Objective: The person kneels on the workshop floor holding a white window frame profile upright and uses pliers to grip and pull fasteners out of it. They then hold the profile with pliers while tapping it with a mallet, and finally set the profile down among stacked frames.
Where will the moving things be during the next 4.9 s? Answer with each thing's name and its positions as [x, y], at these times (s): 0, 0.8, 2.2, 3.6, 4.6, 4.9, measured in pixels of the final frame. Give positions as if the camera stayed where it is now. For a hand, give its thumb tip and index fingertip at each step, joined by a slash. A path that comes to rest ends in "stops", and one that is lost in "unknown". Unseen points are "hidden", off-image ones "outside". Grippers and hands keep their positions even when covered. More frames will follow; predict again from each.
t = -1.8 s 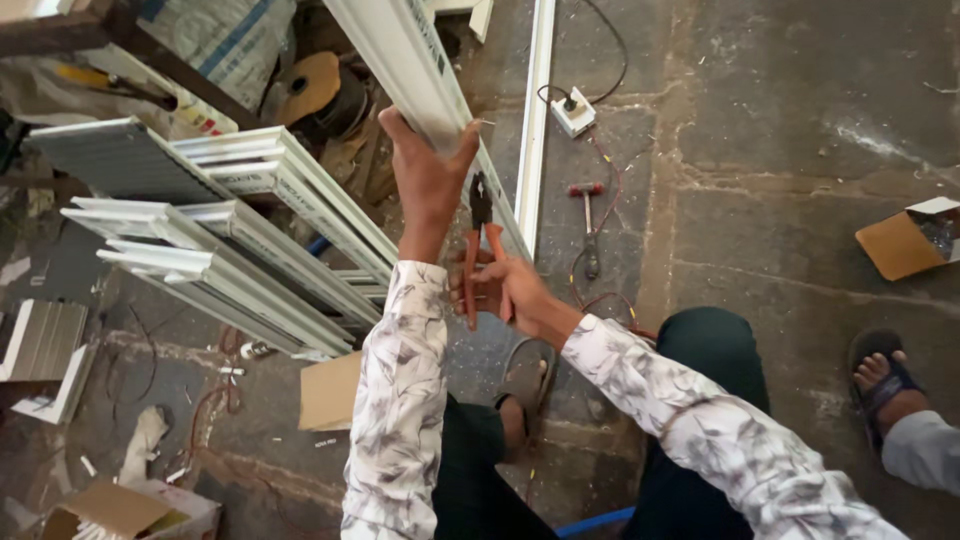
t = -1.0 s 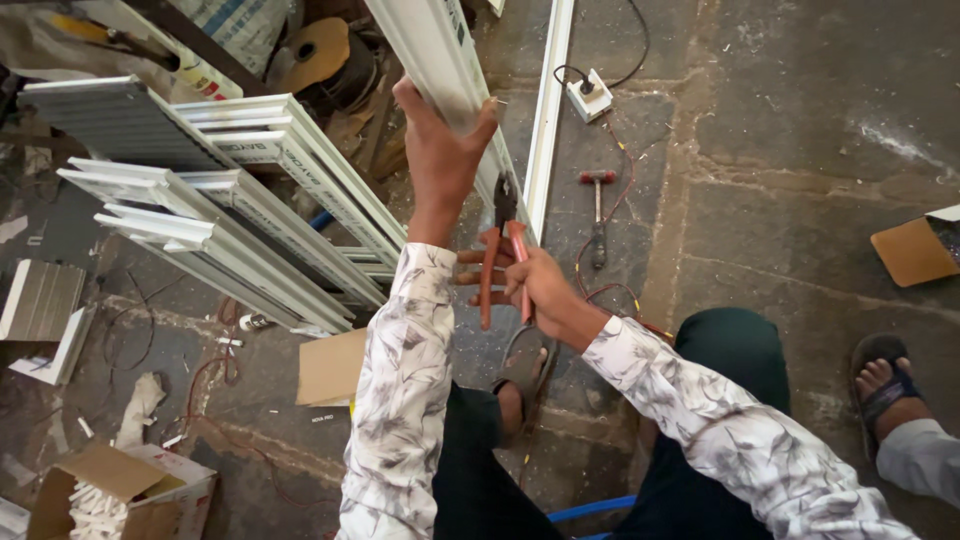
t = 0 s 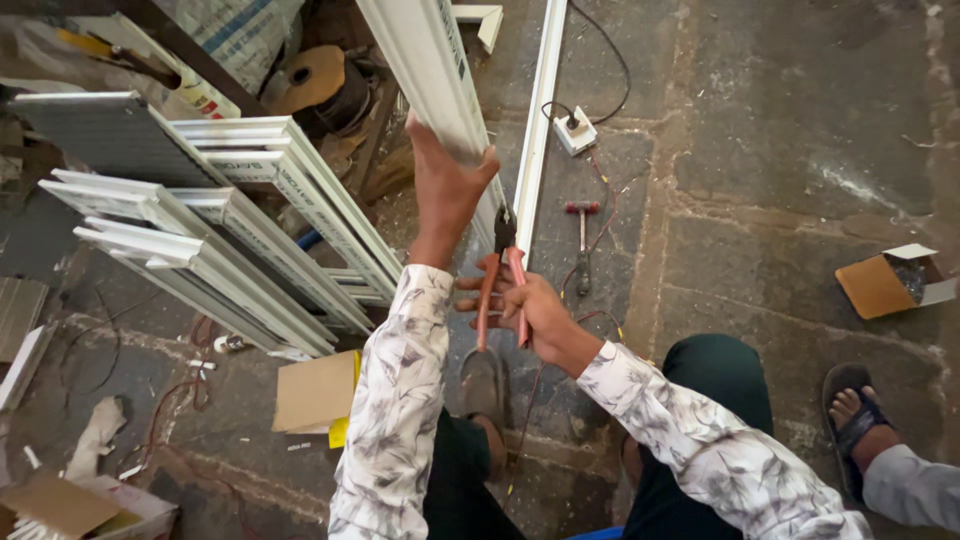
large white window frame profile: [444, 93] [458, 88] [449, 75] stops
orange-handled pliers: [504, 267] [522, 270] [524, 290] [513, 294] stops
left hand: [493, 150]/[416, 100] [503, 156]/[433, 104] stops
right hand: [509, 308]/[479, 264] [521, 311]/[501, 274] [531, 323]/[508, 298] [521, 327]/[497, 295] stops

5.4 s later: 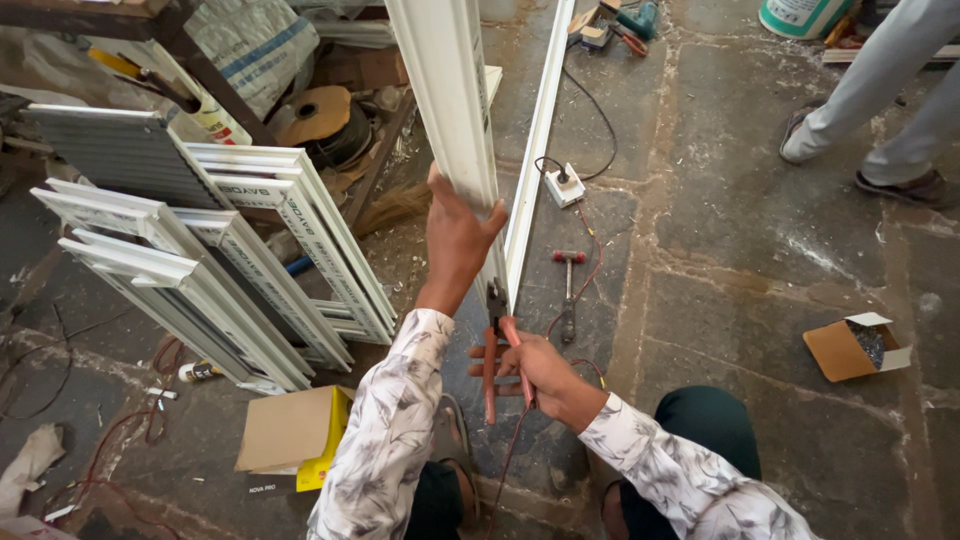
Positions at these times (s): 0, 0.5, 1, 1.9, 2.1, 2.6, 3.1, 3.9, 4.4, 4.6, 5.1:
left hand: [501, 203]/[438, 158] [508, 215]/[443, 161] [509, 220]/[448, 164] [499, 215]/[435, 166] [497, 217]/[432, 167] [498, 216]/[430, 168] [499, 216]/[439, 166] [501, 214]/[430, 170] stops

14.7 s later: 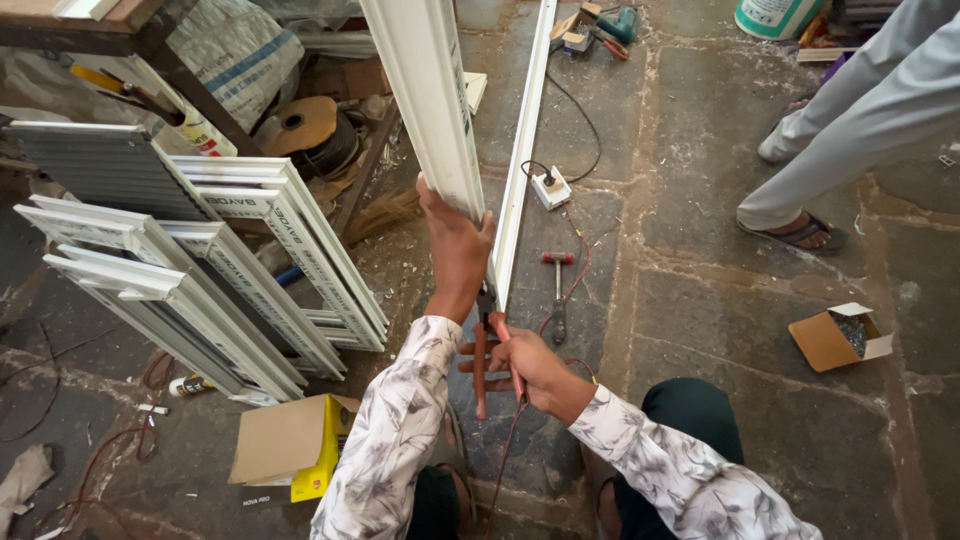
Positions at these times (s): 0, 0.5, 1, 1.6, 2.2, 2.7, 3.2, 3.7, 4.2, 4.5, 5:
large white window frame profile: [441, 138] [438, 138] [443, 140] [442, 138] [440, 138] [443, 133] [440, 133] [445, 138] [455, 149] [455, 161] [469, 188]
orange-handled pliers: [489, 333] [489, 333] [492, 333] [492, 332] [492, 332] [493, 330] [508, 312] [521, 313] [548, 327] [545, 338] [566, 335]
left hand: [491, 214]/[417, 174] [489, 213]/[416, 175] [491, 214]/[418, 175] [492, 213]/[417, 176] [492, 214]/[419, 176] [492, 214]/[420, 174] [485, 191]/[420, 152] [489, 197]/[422, 153] [497, 202]/[425, 156] stops
right hand: [496, 365]/[476, 331] [495, 364]/[475, 333] [498, 365]/[477, 332] [499, 365]/[478, 331] [499, 365]/[479, 331] [502, 362]/[481, 329] [517, 352]/[495, 317] [537, 360]/[501, 312] [563, 373]/[531, 323] [559, 381]/[527, 338] [576, 370]/[553, 336]

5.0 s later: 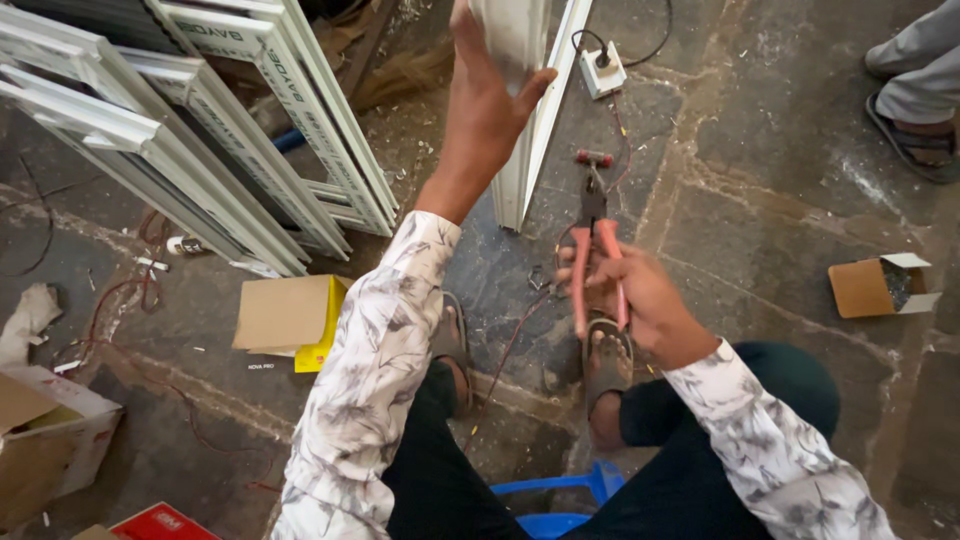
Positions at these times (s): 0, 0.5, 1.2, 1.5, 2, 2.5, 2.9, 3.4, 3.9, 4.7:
large white window frame profile: [516, 42] [503, 44] outside outside outside outside outside outside outside outside
orange-handled pliers: [595, 240] [637, 204] [579, 223] [591, 227] [603, 242] [667, 140] [634, 144] [576, 135] [574, 130] [699, 58]
red-tipped mallet: [594, 170] [594, 170] [590, 182] [594, 183] [609, 202] [619, 109] [564, 70] [514, 91] [508, 81] [480, 15]
left hand: [553, 71]/outside [542, 80]/[446, 5] [513, 97]/[426, 19] [515, 80]/[428, 0] [529, 48]/outside outside outside outside outside outside
right hand: [600, 279]/[579, 239] [641, 179]/[627, 183] [558, 220]/[581, 215] [571, 188]/[555, 202] [594, 220]/[580, 229] [614, 219]/[633, 153] [568, 214]/[601, 131] [531, 198]/[558, 125] [555, 166]/[554, 117] [655, 81]/[682, 3]

